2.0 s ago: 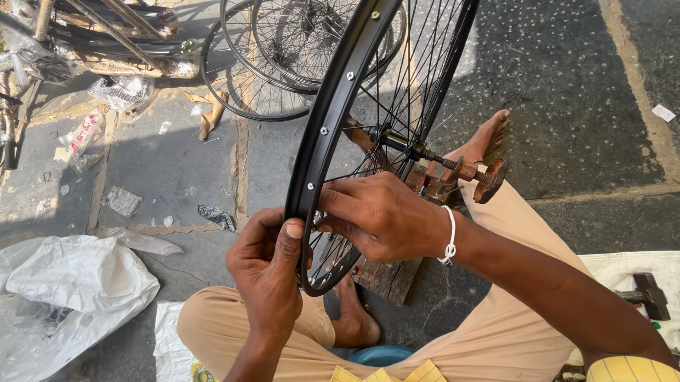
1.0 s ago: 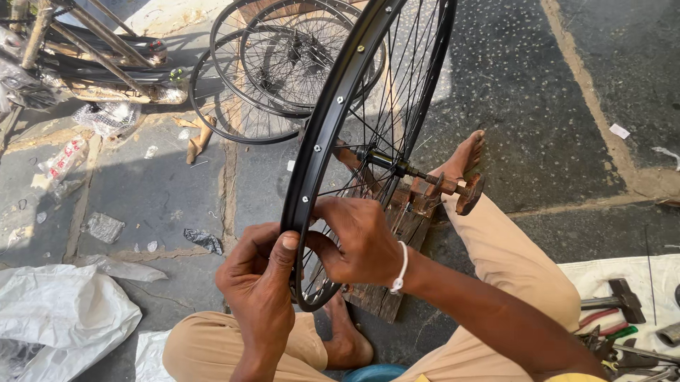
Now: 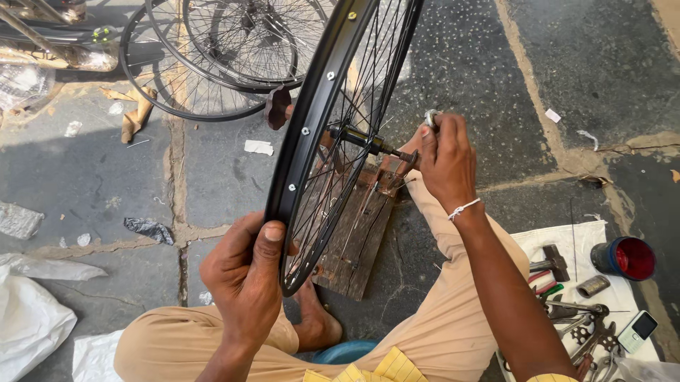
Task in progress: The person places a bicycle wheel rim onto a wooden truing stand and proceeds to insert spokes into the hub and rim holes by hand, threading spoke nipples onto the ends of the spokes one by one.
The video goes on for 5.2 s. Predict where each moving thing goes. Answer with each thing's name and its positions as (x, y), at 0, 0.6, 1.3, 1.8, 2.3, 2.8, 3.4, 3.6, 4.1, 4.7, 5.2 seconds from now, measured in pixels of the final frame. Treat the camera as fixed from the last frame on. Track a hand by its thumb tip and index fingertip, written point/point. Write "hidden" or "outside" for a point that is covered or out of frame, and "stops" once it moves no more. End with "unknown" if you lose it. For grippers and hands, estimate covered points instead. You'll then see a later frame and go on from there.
black spoked bicycle wheel: (345, 133) (337, 134) (341, 137) (340, 138) (324, 136) (330, 136) (330, 131) (329, 130) (329, 132) (309, 134) (319, 131)
small round metal spoke key: (431, 119) (432, 121) (435, 121) (435, 119) (451, 134) (339, 223) stops
left hand: (274, 230)/(282, 218) (273, 231)/(279, 218) (301, 288)/(288, 279) (300, 287)/(287, 277) (312, 143)/(279, 131) (272, 287)/(272, 282) (302, 281)/(290, 271) (302, 279)/(290, 272) (302, 279)/(294, 276) (275, 268)/(248, 249) (287, 267)/(270, 258)
right hand: (423, 128)/(433, 126) (423, 125)/(434, 128) (428, 125)/(437, 127) (427, 122)/(435, 129) (437, 145)/(444, 140) (339, 233)/(340, 223) stops

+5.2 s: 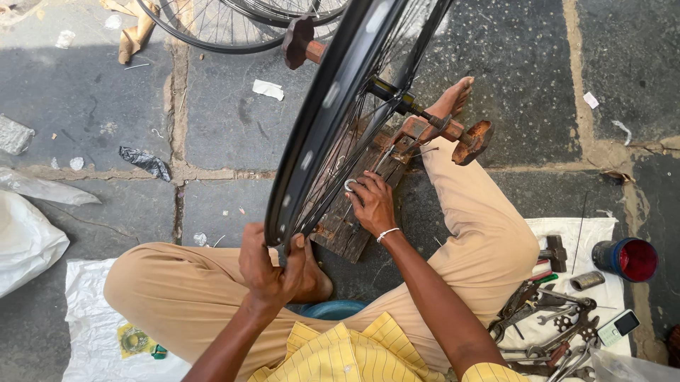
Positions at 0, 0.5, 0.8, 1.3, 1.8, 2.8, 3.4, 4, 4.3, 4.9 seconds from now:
black spoked bicycle wheel: (361, 83) (363, 76) (364, 78) (392, 84) (381, 86) (397, 94) (409, 94) (400, 87) (405, 98) (412, 104)
small round metal spoke key: (350, 186) (334, 206) (304, 234) hidden hidden hidden hidden hidden (343, 201) hidden
left hand: (304, 230)/(288, 219) (294, 253)/(275, 229) (307, 245)/(272, 203) (339, 213)/(302, 160) (344, 199)/(316, 152) (352, 192)/(316, 136) (344, 219)/(297, 151) (340, 215)/(310, 165) (347, 218)/(327, 160) (350, 219)/(324, 152)
right hand: (349, 194)/(351, 185) (335, 218)/(336, 204) (310, 231)/(297, 208) (320, 183)/(340, 158) (340, 172)/(335, 130) (323, 147)/(348, 120) (343, 191)/(357, 162) (328, 190)/(334, 154) (332, 200)/(349, 176) (328, 211)/(345, 185)

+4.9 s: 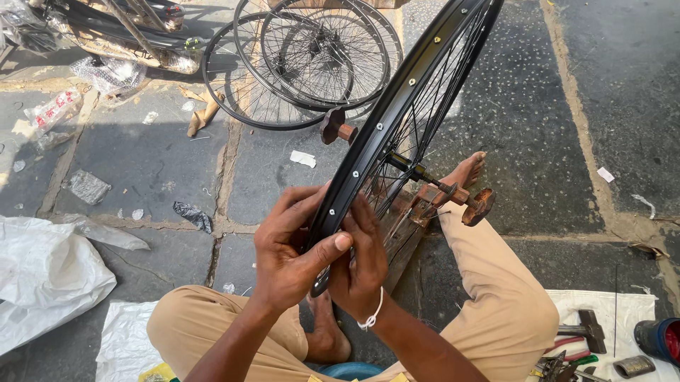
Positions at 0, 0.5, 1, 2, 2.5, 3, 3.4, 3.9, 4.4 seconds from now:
black spoked bicycle wheel: (395, 151) (390, 151) (376, 145) (394, 145) (377, 138) (353, 131) (348, 131) (367, 142) (347, 129)
small round metal spoke key: hidden hidden (405, 253) (307, 270) (316, 271) (298, 276) (286, 266) (311, 271) (322, 240)
left hand: (345, 236)/(329, 184) (356, 214)/(327, 160) (272, 223)/(279, 224) (330, 218)/(328, 219) (332, 218)/(328, 221) (327, 221)/(316, 226) (329, 222)/(319, 221) (324, 225)/(316, 225) (311, 205)/(310, 206)
right hand: (329, 232)/(343, 210) (345, 201)/(349, 177) (402, 256)/(401, 256) (294, 270)/(307, 267) (312, 271)/(319, 266) (280, 271)/(299, 274) (270, 261)/(289, 265) (304, 269)/(313, 267) (322, 254)/(327, 237)

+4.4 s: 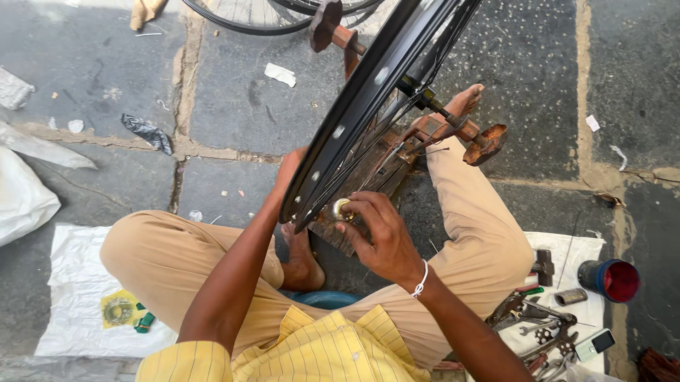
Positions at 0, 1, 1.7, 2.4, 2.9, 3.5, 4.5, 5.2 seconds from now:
black spoked bicycle wheel: (388, 76) (440, 107) (440, 113) (454, 108) (450, 103) (453, 100) (451, 113) (445, 111)
small round metal spoke key: (343, 209) (366, 203) hidden hidden hidden hidden (428, 173) hidden
left hand: (315, 158)/(313, 158) (340, 216)/(335, 186) (352, 189)/(345, 178) (374, 177)/(377, 161) (395, 215)/(375, 154) (397, 223)/(392, 157) (390, 247)/(367, 160) (391, 219)/(372, 163)
right hand: (343, 224)/(349, 206) (362, 213)/(365, 190) (368, 223)/(351, 168) (371, 197)/(392, 181) (373, 181)/(404, 151) (392, 192)/(403, 170) (414, 190)/(435, 169) (377, 168)/(393, 143)

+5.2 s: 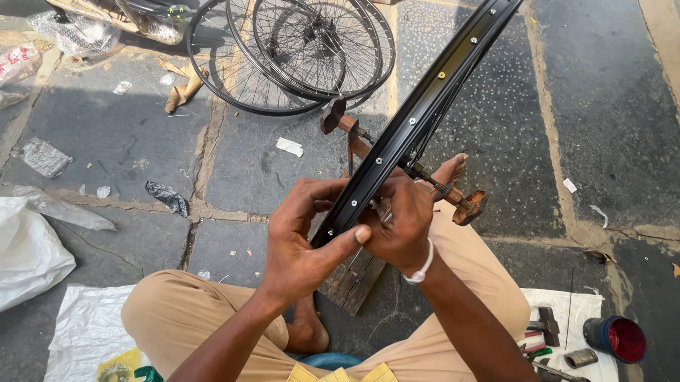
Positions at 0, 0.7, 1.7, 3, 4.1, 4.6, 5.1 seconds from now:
black spoked bicycle wheel: (398, 149) (397, 149) (406, 154) (393, 147) (387, 144) (378, 144) (373, 151)
small round metal spoke key: hidden hidden (402, 185) (318, 269) (340, 243) hidden hidden
left hand: (364, 232)/(348, 190) (368, 223)/(354, 182) (350, 235)/(343, 180) (325, 219)/(322, 221) (324, 214)/(319, 211) (305, 241)/(287, 189) (332, 241)/(318, 191)
right hand: (355, 199)/(367, 179) (345, 210)/(374, 197) (407, 200)/(407, 194) (303, 275)/(317, 265) (328, 256)/(333, 246) (330, 246)/(320, 207) (327, 215)/(344, 198)

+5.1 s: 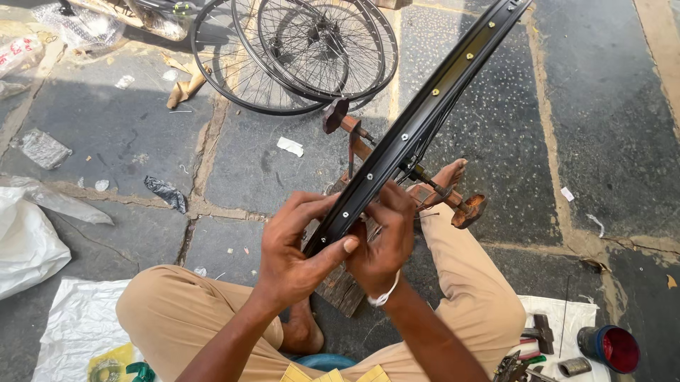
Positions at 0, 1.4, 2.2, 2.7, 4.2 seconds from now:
black spoked bicycle wheel: (398, 154) (416, 152) (386, 159) (390, 156) (392, 154)
left hand: (352, 243)/(339, 191) (384, 223)/(370, 180) (266, 239)/(273, 241) (321, 272)/(314, 259) (319, 271)/(312, 267)
right hand: (346, 216)/(364, 199) (365, 210)/(391, 194) (356, 252)/(359, 244) (348, 248)/(350, 240) (347, 248)/(349, 240)

